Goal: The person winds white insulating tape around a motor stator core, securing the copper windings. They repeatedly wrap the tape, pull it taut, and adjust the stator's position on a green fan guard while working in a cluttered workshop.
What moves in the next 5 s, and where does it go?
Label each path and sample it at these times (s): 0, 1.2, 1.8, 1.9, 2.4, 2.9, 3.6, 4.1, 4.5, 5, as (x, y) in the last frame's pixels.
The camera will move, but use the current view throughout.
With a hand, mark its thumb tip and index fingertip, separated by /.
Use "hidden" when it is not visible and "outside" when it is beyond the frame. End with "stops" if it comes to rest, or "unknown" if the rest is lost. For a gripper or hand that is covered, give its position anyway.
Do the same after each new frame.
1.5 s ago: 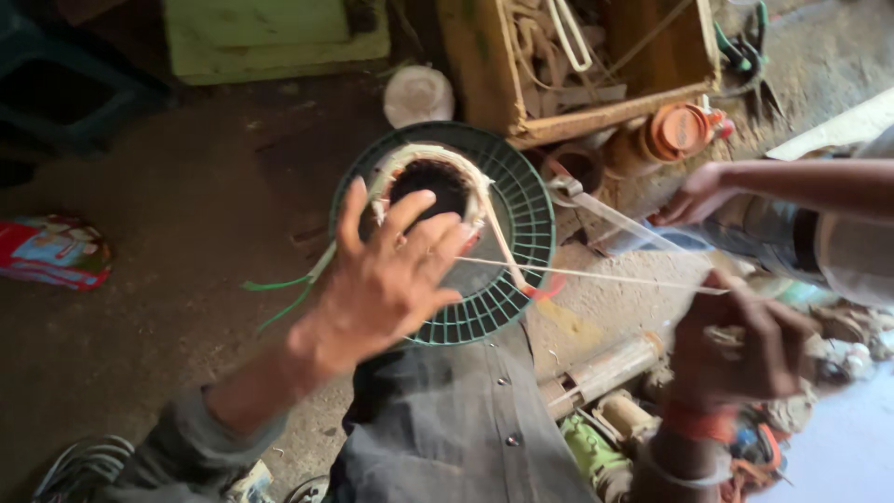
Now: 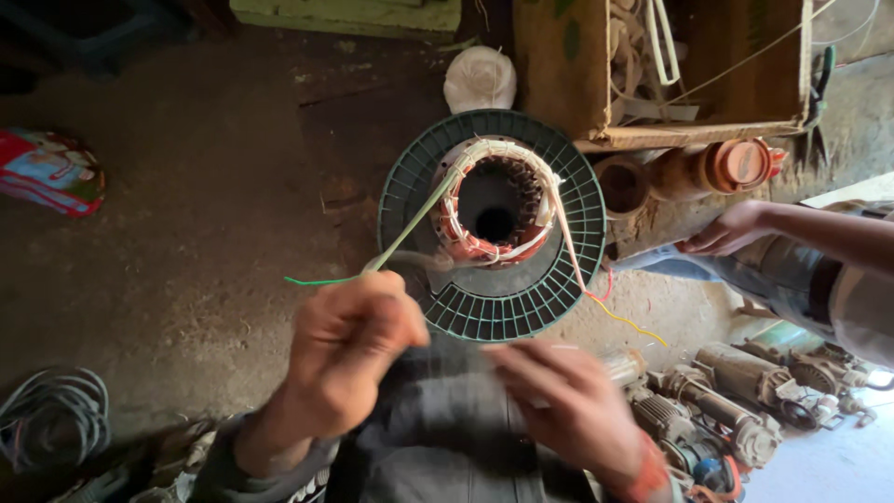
motor stator with copper windings: (493, 203) (512, 197) (523, 235) (525, 238) (527, 224) (516, 197) stops
white insulating tape strip: (412, 260) (556, 330) (548, 351) (548, 349) (525, 311) (518, 222) (501, 256) (526, 287) (524, 293) (533, 308)
left hand: (431, 320)/(428, 344) (512, 270)/(509, 234) (487, 305)/(502, 290) (487, 309)/(503, 291) (490, 295)/(499, 287) (525, 309)/(533, 296) (490, 289)/(460, 274) (507, 375)/(525, 362) (496, 377)/(522, 364) (547, 362)/(543, 366)
right hand: (510, 383)/(495, 353) (701, 290)/(712, 290) (588, 280)/(599, 275) (582, 284)/(596, 278) (559, 256)/(551, 240) (533, 220)/(519, 194) (723, 382)/(707, 368) (595, 342)/(578, 323) (553, 343)/(542, 329) (557, 352)/(532, 339)

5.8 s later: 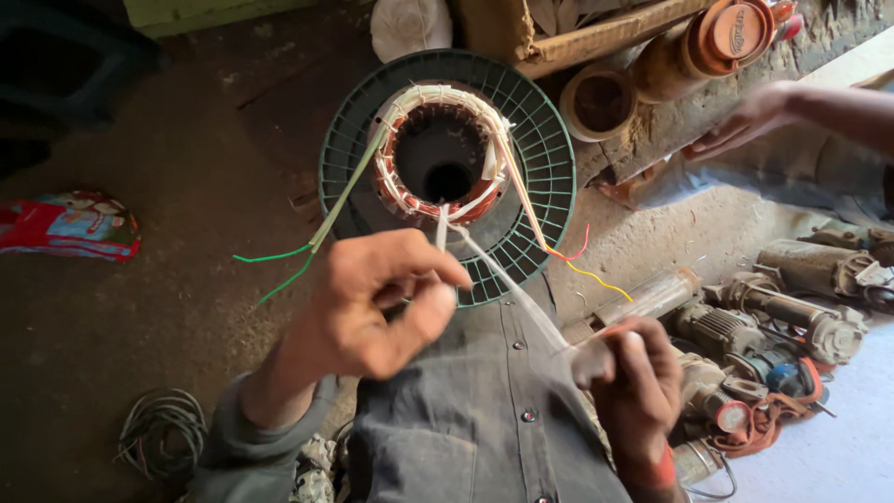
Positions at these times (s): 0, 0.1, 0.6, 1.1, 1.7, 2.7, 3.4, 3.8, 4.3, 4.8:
motor stator with copper windings: (440, 154) (440, 154) (440, 154) (440, 154) (440, 154) (434, 164) (432, 163) (428, 166) (428, 168) (436, 161)
white insulating tape strip: (496, 272) (486, 266) (479, 256) (464, 256) (484, 269) (487, 261) (480, 231) (482, 242) (463, 237) (481, 232)
thin copper wire needle: (587, 340) (616, 339) (599, 331) hidden hidden hidden hidden hidden hidden hidden
left hand: (447, 288)/(460, 276) (462, 295)/(468, 274) (543, 364)/(541, 327) (511, 344)/(513, 322) (471, 291)/(452, 265) (453, 236)/(445, 222) (456, 238)/(443, 227) (460, 259)/(434, 225) (460, 240)/(441, 226) (461, 239)/(441, 228)
right hand: (633, 337)/(613, 326) (647, 348)/(630, 338) (634, 343)/(619, 328) (533, 340)/(537, 307) (530, 316)/(538, 302) (502, 333)/(514, 303) (523, 185)/(540, 243) (507, 235)/(534, 276) (472, 252)/(471, 238) (491, 232)/(505, 235)

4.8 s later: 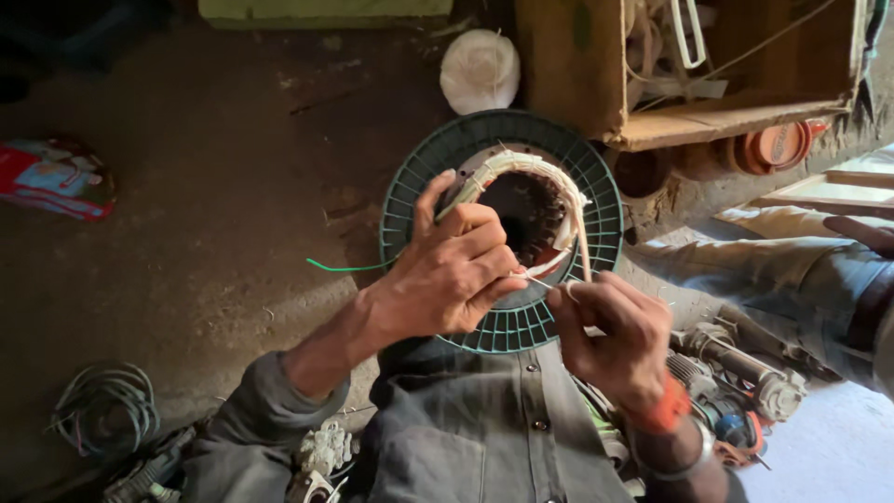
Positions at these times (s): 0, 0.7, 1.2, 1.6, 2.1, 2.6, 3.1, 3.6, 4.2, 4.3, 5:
motor stator with copper windings: (517, 212) (512, 212) (508, 208) (512, 216) (512, 216) (512, 216) (511, 217) (527, 252) (532, 252) (531, 250) (522, 198)
white insulating tape strip: (542, 284) (570, 338) (618, 365) (622, 407) (400, 318) (422, 326) (501, 328) (505, 353) (429, 294) (429, 294) (538, 246)
thin copper wire needle: hidden hidden hidden (653, 426) (519, 384) hidden hidden hidden (547, 299) (548, 297) hidden
left hand: (523, 287)/(504, 273) (523, 290)/(523, 260) (535, 312)/(559, 309) (603, 456)/(620, 397) (481, 457)/(460, 470) (465, 445)/(453, 439) (543, 300)/(519, 261) (492, 319)/(507, 304) (494, 318)/(507, 301) (496, 315)/(510, 303) (499, 293)/(504, 272)
right hand: (552, 285)/(565, 290) (640, 401)/(656, 405) (720, 407)/(728, 405) (668, 467)/(721, 489) (534, 450)/(537, 432) (805, 313)/(761, 316) (659, 245)/(660, 254) (585, 289)/(589, 278) (577, 286)/(575, 277) (575, 285)/(573, 276) (559, 238)/(543, 217)

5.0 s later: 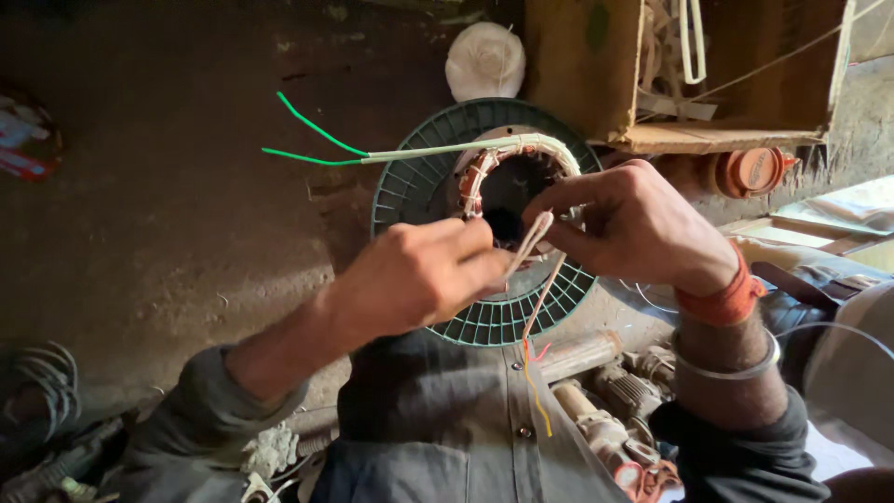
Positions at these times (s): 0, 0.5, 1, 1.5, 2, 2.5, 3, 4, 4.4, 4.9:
motor stator with copper windings: (517, 193) (505, 198) (505, 198) (505, 198) (514, 201) (518, 198) (516, 206) (511, 204) (506, 208) (515, 205)
white insulating tape strip: (531, 240) (470, 267) (522, 278) (525, 279) (563, 305) (561, 276) (531, 278) (563, 311) (523, 274) (530, 272)
left hand: (487, 285)/(495, 263) (498, 317)/(479, 308) (516, 362)/(526, 354) (512, 310)/(516, 310) (483, 268)/(526, 251) (516, 279)/(515, 243) (507, 275)/(512, 259) (512, 277)/(513, 256) (509, 276)/(507, 262) (507, 276)/(502, 257)
right hand: (552, 235)/(538, 213) (508, 351)/(511, 329) (585, 300)/(575, 288) (565, 316)/(527, 306) (707, 357)/(710, 350) (595, 309)/(621, 273) (528, 287)/(586, 344) (580, 343)/(608, 362) (530, 290)/(533, 276) (530, 283)/(555, 308)

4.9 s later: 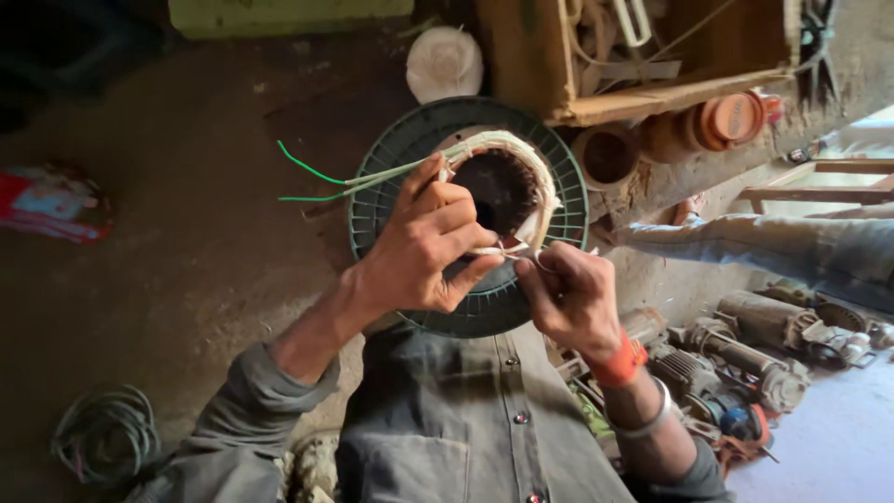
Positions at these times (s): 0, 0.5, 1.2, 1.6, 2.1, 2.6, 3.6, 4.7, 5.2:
motor stator with copper windings: (493, 193) (471, 192) (477, 193) (479, 189) (476, 183) (481, 186) (481, 186) (487, 196) (503, 231)
white insulating tape strip: (520, 256) (577, 272) (606, 344) (598, 314) (517, 417) (405, 354) (415, 261) (494, 303) (498, 343)
thin copper wire needle: hidden hidden hidden hidden hidden hidden hidden (524, 250) (498, 263)
left hand: (493, 262)/(485, 244) (477, 276)/(475, 247) (496, 260)/(489, 242) (507, 249)/(491, 238) (486, 266)/(488, 225) (395, 345)/(425, 319) (412, 349)/(399, 355) (467, 265)/(465, 238) (460, 283)/(470, 275)
right hand: (522, 266)/(550, 287) (688, 322)/(692, 318) (799, 397)/(797, 379) (705, 366)/(702, 364) outside/(565, 485) (420, 448)/(464, 448) (726, 193)/(715, 198) (578, 229)/(578, 218) (543, 263)/(552, 244)

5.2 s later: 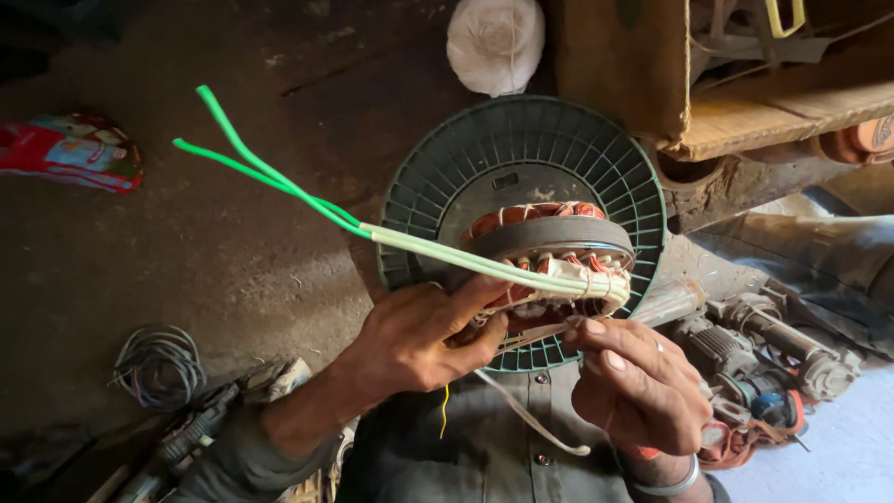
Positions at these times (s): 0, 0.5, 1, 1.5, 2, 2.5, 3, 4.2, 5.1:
motor stator with copper windings: (545, 265) (544, 266) (539, 234) (527, 212) (527, 212) (527, 212) (527, 212) (534, 226) (538, 229)
white insulating tape strip: (524, 414) (526, 415) (515, 363) (474, 292) (568, 407) (530, 326) (524, 355) (555, 332) (568, 339)
thin copper wire needle: (534, 335) (533, 336) (596, 363) (681, 398) (799, 447) (669, 385) (584, 345) hidden hidden
left hand: (486, 324)/(498, 322) (484, 328)/(498, 328) (493, 308)/(498, 295) (497, 375)/(486, 369) (530, 369)/(524, 346) (503, 378)/(521, 368) (535, 339)/(536, 325) (516, 318)/(523, 302) (532, 316)/(526, 299)
right hand: (593, 338)/(610, 334) (592, 344)/(605, 347) (584, 285)/(584, 276) (566, 276)/(568, 240) (684, 472)/(681, 454) (575, 364)/(553, 363) (590, 374)/(571, 379) (540, 344)/(587, 377) (564, 345)/(587, 330)

